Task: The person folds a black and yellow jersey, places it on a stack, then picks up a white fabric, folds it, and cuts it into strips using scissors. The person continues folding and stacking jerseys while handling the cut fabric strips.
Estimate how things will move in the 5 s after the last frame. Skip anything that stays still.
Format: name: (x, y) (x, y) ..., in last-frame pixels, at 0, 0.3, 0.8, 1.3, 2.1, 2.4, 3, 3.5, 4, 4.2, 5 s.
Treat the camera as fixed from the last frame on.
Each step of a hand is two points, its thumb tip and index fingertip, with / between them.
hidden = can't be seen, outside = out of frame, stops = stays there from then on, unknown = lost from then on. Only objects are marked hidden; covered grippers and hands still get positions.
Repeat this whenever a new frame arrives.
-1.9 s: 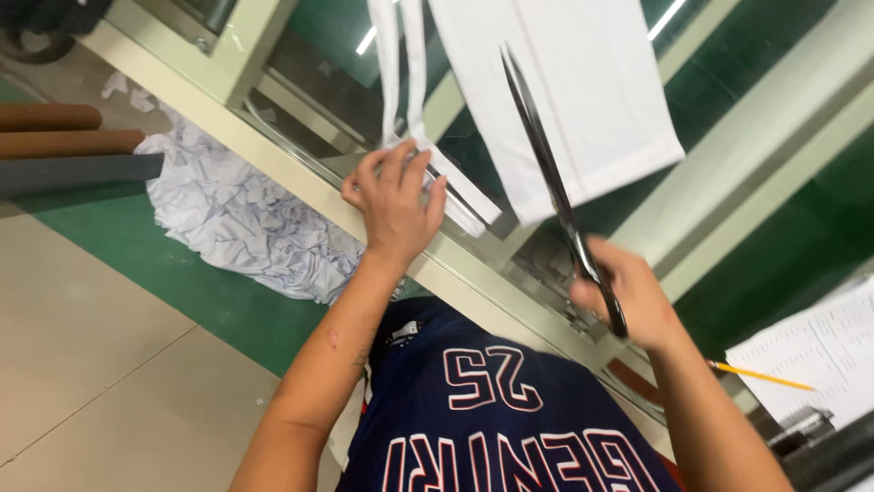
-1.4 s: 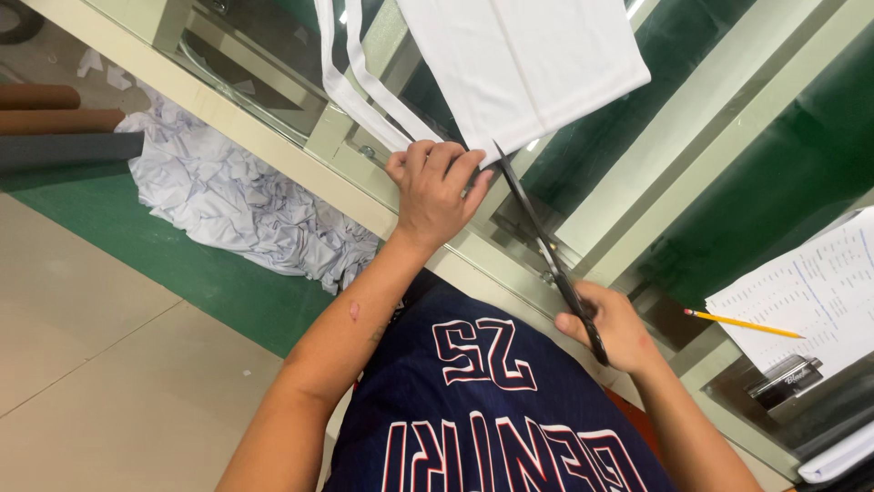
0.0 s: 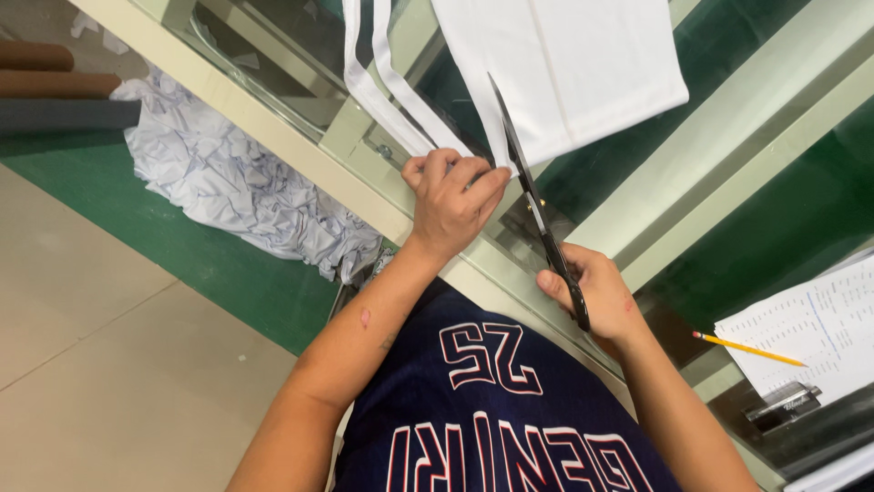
large black-handled scissors: (537, 208) (530, 196) (521, 160) (511, 118) (485, 55) (476, 29) outside outside outside outside (571, 258)
left hand: (504, 181)/(507, 176) (503, 180)/(505, 174) (503, 182)/(504, 172) (501, 183)/(504, 171) (497, 178)/(500, 170) (497, 177)/(501, 167) (496, 177)/(500, 167) (498, 176)/(502, 167) (497, 174)/(499, 166) (495, 176)/(495, 168) (528, 175)/(526, 165)
right hand: (536, 278)/(557, 287) (526, 263)/(552, 274) (517, 230)/(539, 240) (508, 188)/(529, 205) (481, 120)/(510, 152) (469, 95)/(506, 130) (447, 38)/(489, 79) outside/(473, 27) outside outside (572, 330)/(594, 330)

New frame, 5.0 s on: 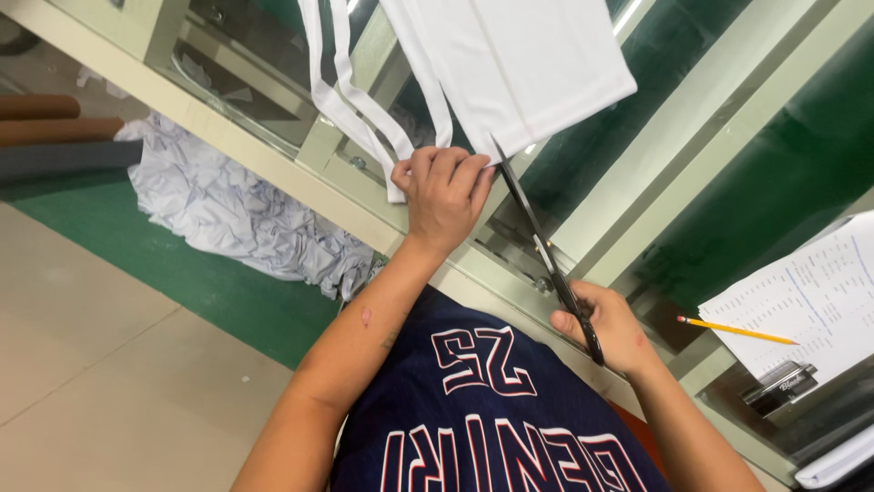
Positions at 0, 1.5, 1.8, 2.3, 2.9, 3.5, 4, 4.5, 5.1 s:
large black-handled scissors: (545, 251) (520, 185) (509, 156) (495, 121) (476, 82) (458, 41) (443, 1) outside outside
right hand: (550, 320)/(575, 320) (521, 254)/(555, 267) (514, 230)/(535, 235) (497, 190)/(525, 206) (472, 145)/(510, 170) (452, 97)/(490, 128) (437, 45)/(476, 90) (415, 10)/(462, 52) outside/(444, 18)

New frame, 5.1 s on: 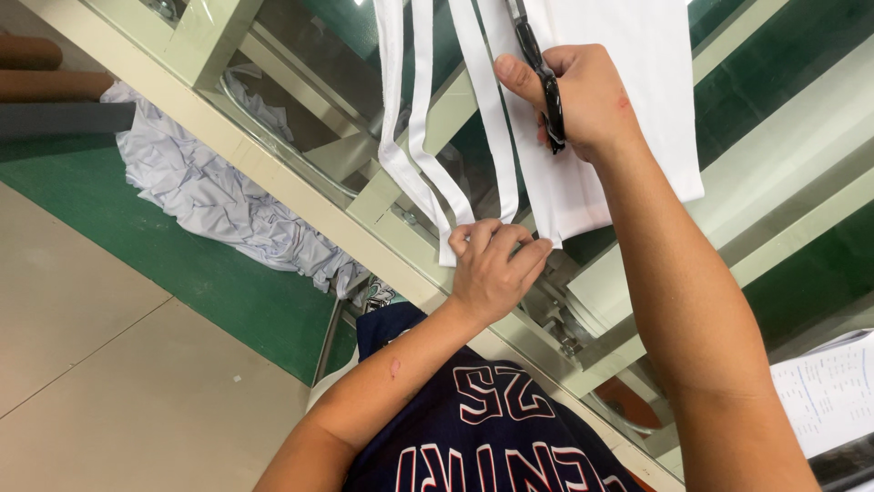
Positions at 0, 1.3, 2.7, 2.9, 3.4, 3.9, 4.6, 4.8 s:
large black-handled scissors: (529, 41) (606, 330) (591, 267) (591, 265) (587, 228) (585, 184) (571, 110) (565, 100)
left hand: (545, 250)/(547, 247) (566, 249)/(570, 237) stops
right hand: (497, 62)/(537, 105) (595, 396)/(609, 389) (577, 332)/(599, 340) (578, 327)/(591, 332) (572, 291)/(593, 299) (570, 246)/(589, 261) (554, 166)/(588, 196) (548, 156)/(579, 187)

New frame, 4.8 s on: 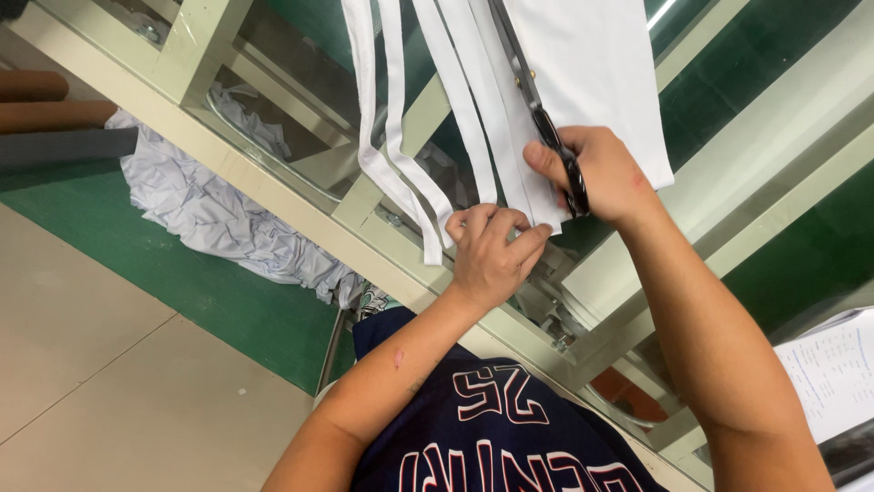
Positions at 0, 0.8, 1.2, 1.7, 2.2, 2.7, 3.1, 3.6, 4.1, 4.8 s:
large black-handled scissors: (530, 93) (507, 17) (518, 0) (690, 323) (683, 335) (683, 335) (683, 335) (683, 335) hidden hidden
white fabric piece: (591, 85) (591, 85) (591, 85) (537, 24) (646, 374) (461, 344) (134, 292) hidden hidden hidden
bunch of white fabric strips: (462, 116) (462, 116) (462, 116) (462, 116) (462, 116) (462, 116) (444, 57) (359, 9) (524, 144) (444, 110)
left hand: (542, 237)/(548, 232) (541, 236)/(548, 229) (540, 238)/(544, 222) (585, 170)/(595, 108) (676, 417)/(698, 402) (435, 362)/(439, 338) (255, 323)/(213, 293) (284, 100)/(320, 74) (424, 146)/(445, 128) outside
right hand: (520, 149)/(555, 179) (491, 63)/(531, 101) (509, 51)/(548, 82) (623, 346)/(646, 367) (613, 441)/(700, 435) (524, 367)/(551, 338) (469, 186)/(526, 133) (377, 203)/(378, 176) (620, 227)/(625, 221) (86, 106)/(145, 33)

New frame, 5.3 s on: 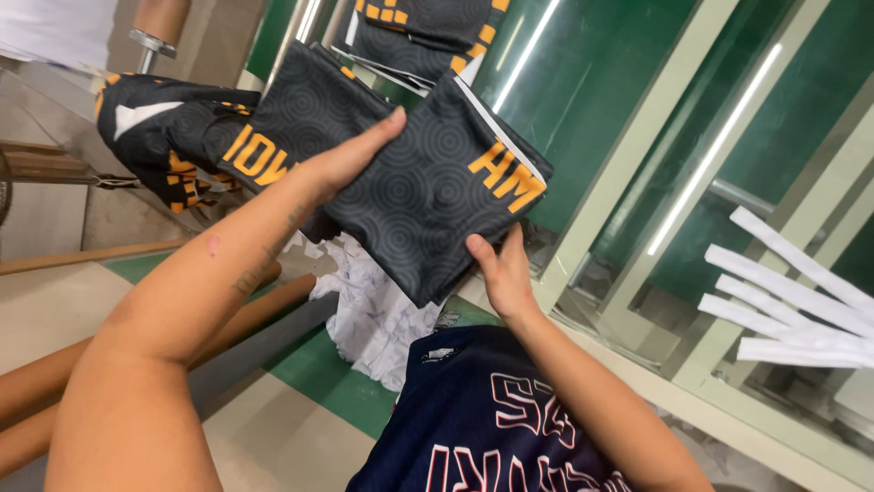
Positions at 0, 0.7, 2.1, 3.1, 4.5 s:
stack of black jerseys with yellow AM lettering: (437, 189) (557, 209) (638, 301) stops
folded black jerseys with yellow MOI lettering: (298, 123) (298, 123) (312, 149) (414, 229) (761, 297)
left hand: (399, 112)/(429, 135) (493, 161)/(515, 173) (311, 152)/(306, 139) (401, 230)/(405, 208) (647, 196)/(691, 203)
right hand: (473, 237)/(497, 208) (620, 211)/(587, 193) (341, 184)/(359, 187) (450, 257)/(487, 238) (845, 227)/(783, 224)

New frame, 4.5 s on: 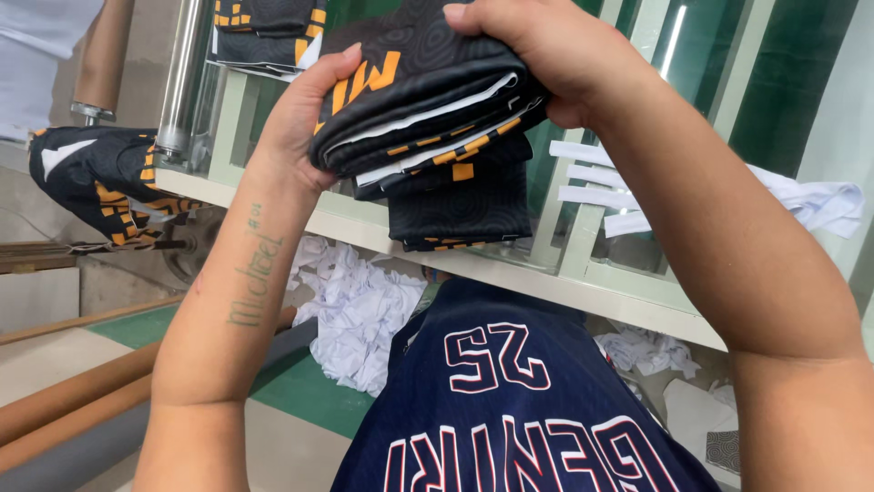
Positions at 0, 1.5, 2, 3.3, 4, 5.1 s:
folded black jerseys with yellow MOI lettering: (430, 89) (434, 119) (442, 161) (444, 152) (445, 272) (461, 161)
left hand: (352, 49)/(405, 55) (375, 80)/(401, 87) (399, 139)/(453, 114) (395, 169)/(390, 98) (520, 224)/(682, 98) (438, 92)/(454, 68)
right hand: (464, 15)/(456, 41) (503, 73)/(509, 70) (425, 304)/(439, 249) (568, 216)/(549, 215) (551, 282)/(592, 204) (486, 246)/(496, 251)

